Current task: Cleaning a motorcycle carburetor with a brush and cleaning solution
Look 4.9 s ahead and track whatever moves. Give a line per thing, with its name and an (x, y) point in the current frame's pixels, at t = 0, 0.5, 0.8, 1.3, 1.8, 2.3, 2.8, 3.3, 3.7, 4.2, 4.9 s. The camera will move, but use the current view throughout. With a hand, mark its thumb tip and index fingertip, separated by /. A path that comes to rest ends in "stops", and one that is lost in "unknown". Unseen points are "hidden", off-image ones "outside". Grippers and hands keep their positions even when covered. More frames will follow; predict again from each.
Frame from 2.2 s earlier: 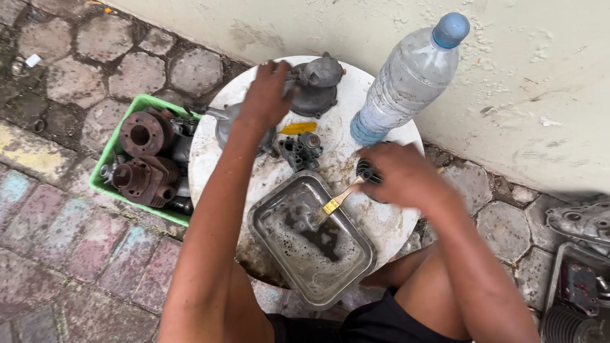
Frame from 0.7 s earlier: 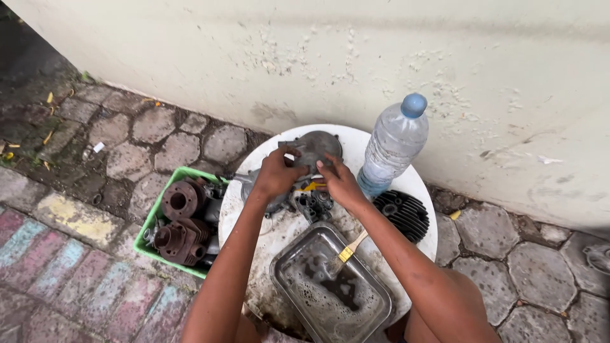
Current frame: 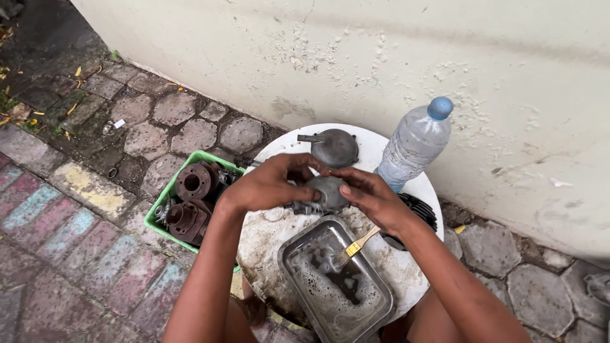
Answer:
grey metal carburetor body: (322, 194) (337, 218) (333, 218) (333, 235) (324, 232) (332, 223) (332, 225) (329, 220) stops
wooden paintbrush with yellow band and black tip: (356, 245) (356, 245) (356, 245) (356, 245) (356, 245) (356, 245) (354, 247) (378, 230) (385, 229) (375, 239) (397, 223)
left hand: (322, 197)/(328, 175) (352, 245)/(340, 201) (341, 222)/(335, 206) (340, 225)/(331, 223) (330, 219)/(313, 215) (347, 208)/(316, 208) (323, 213)/(320, 213) (334, 214)/(330, 199) (336, 209)/(326, 194) (327, 196)/(339, 209) (340, 193)/(336, 191)
right hand: (339, 186)/(327, 172) (341, 200)/(335, 204) (365, 197)/(352, 199) (362, 239)/(368, 216) (354, 230)/(359, 209) (357, 221)/(363, 208) (353, 244)/(353, 229) (373, 234)/(372, 225) (382, 232)/(388, 226) (374, 247)/(377, 233) (388, 218)/(389, 217)

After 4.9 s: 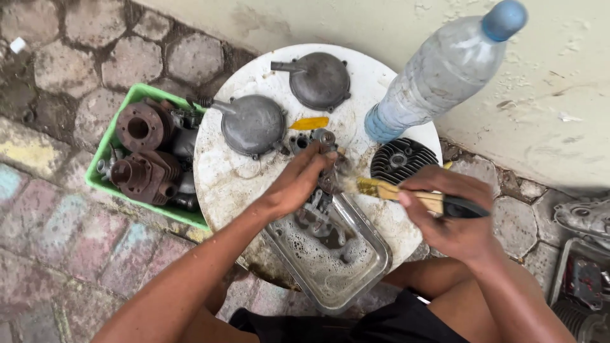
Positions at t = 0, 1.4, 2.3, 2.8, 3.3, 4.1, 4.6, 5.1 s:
grey metal carburetor body: (322, 189) (335, 209) (344, 220) (349, 217) (350, 214) (343, 212) (340, 210) (344, 199)
wooden paintbrush with yellow band and black tip: (410, 195) (405, 243) (425, 235) (421, 257) (411, 250) (413, 243) (427, 237) (410, 259)
left hand: (334, 156)/(324, 146) (343, 157)/(354, 165) (362, 174)/(365, 177) (360, 177)/(363, 176) (361, 170)/(361, 173) (355, 167)/(357, 168) (353, 163)/(354, 164) (335, 152)/(343, 160)
right hand: (401, 192)/(402, 191) (371, 227)/(369, 224) (395, 210)/(401, 212) (379, 240)/(385, 243) (373, 240)/(371, 238) (380, 227)/(381, 229) (395, 225)/(396, 225) (377, 234)/(380, 233)

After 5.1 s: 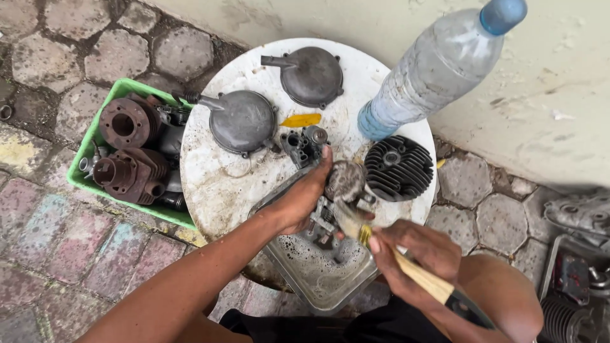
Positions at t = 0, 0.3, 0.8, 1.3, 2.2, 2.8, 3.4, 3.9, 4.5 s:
wooden paintbrush with yellow band and black tip: (405, 263) (383, 249) (389, 250) (374, 260) (387, 260) (423, 253) (414, 251) (409, 249) (432, 244)
left hand: (326, 150)/(335, 158) (318, 148)/(322, 139) (334, 153)/(353, 157) (338, 144)/(351, 153) (332, 153)/(349, 174) (331, 151)/(329, 150) (322, 145)/(324, 144) (316, 144)/(343, 164) (336, 171)/(348, 171)
right hand: (371, 236)/(374, 235) (357, 234)/(367, 230) (354, 225)/(367, 220) (355, 220)/(360, 228) (364, 239)/(368, 234) (384, 225)/(389, 231) (377, 228)/(380, 240) (376, 228)/(377, 230) (392, 223)/(390, 225)

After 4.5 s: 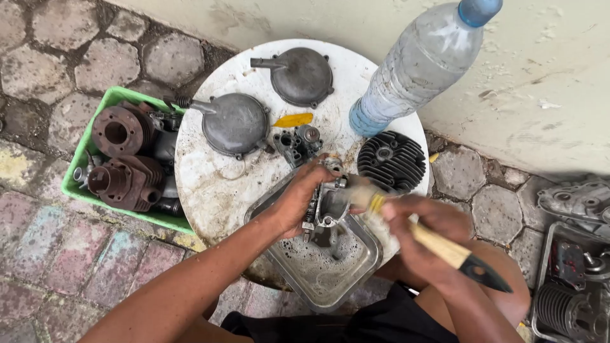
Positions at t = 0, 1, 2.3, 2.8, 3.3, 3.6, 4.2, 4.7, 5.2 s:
grey metal carburetor body: (329, 197) (330, 191) (320, 178) (327, 176) (329, 176) (334, 176) (341, 175) (338, 180) (353, 193)
wooden paintbrush with yellow band and black tip: (424, 235) (393, 249) (362, 221) (367, 227) (358, 235) (386, 222) (393, 238) (382, 248) (408, 238)
left hand: (328, 170)/(342, 169) (339, 187)/(348, 160) (332, 160)/(312, 140) (334, 167)/(314, 133) (344, 172)/(325, 136) (350, 176)/(338, 150) (356, 172)/(338, 138) (353, 176)/(345, 151) (365, 196)/(362, 178)
right hand: (385, 217)/(383, 219) (368, 220)/(369, 221) (358, 237)/(374, 221) (366, 243)/(398, 228) (348, 244)/(375, 243) (373, 239)/(415, 218) (388, 273)/(391, 242) (378, 264)/(358, 245) (385, 248)/(385, 227)

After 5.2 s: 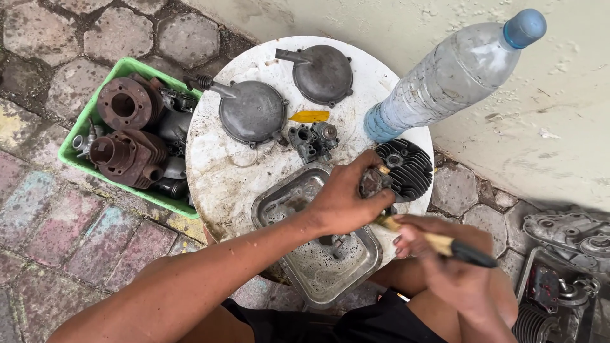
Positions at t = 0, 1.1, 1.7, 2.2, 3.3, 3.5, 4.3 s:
grey metal carburetor body: (375, 191) (368, 184) (352, 191) (352, 191) (346, 182) (349, 185) (343, 177)
wooden paintbrush with yellow band and black tip: (429, 239) (410, 253) (415, 250) (405, 241) (416, 265) (413, 271) (397, 262)
left hand: (387, 195)/(384, 178) (389, 187)/(382, 164) (376, 174)/(346, 148) (375, 173)/(365, 163) (360, 156)/(340, 142) (356, 154)/(348, 146) (332, 142)/(372, 164)
right hand: (404, 247)/(406, 227) (382, 241)/(388, 225) (396, 267)/(410, 242) (393, 252)/(405, 234) (412, 277)/(413, 277) (409, 271)/(410, 272) (406, 274)/(413, 288)

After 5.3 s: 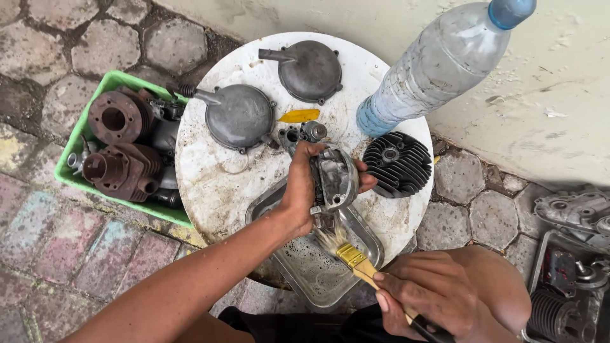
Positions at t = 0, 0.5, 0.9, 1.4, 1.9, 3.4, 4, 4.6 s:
grey metal carburetor body: (333, 181) (331, 178) (326, 176) (326, 177) (317, 176) (329, 170) (328, 175) (339, 190)
wooden paintbrush with yellow band and black tip: (378, 281) (408, 254) (405, 263) (398, 270) (376, 276) (413, 247) (407, 260) (434, 229)
left hand: (318, 145)/(360, 162) (312, 140)/(358, 160) (308, 139)/(361, 163) (302, 136)/(371, 156) (291, 135)/(362, 155) (329, 141)/(348, 142) (331, 148)/(348, 148) (338, 163)/(355, 160)
right hand: (385, 297)/(392, 304) (408, 297)/(420, 290) (412, 288)/(415, 295) (413, 298)/(410, 287) (404, 313)/(406, 312) (411, 263)/(416, 253) (410, 269)/(406, 265) (439, 256)/(476, 278)

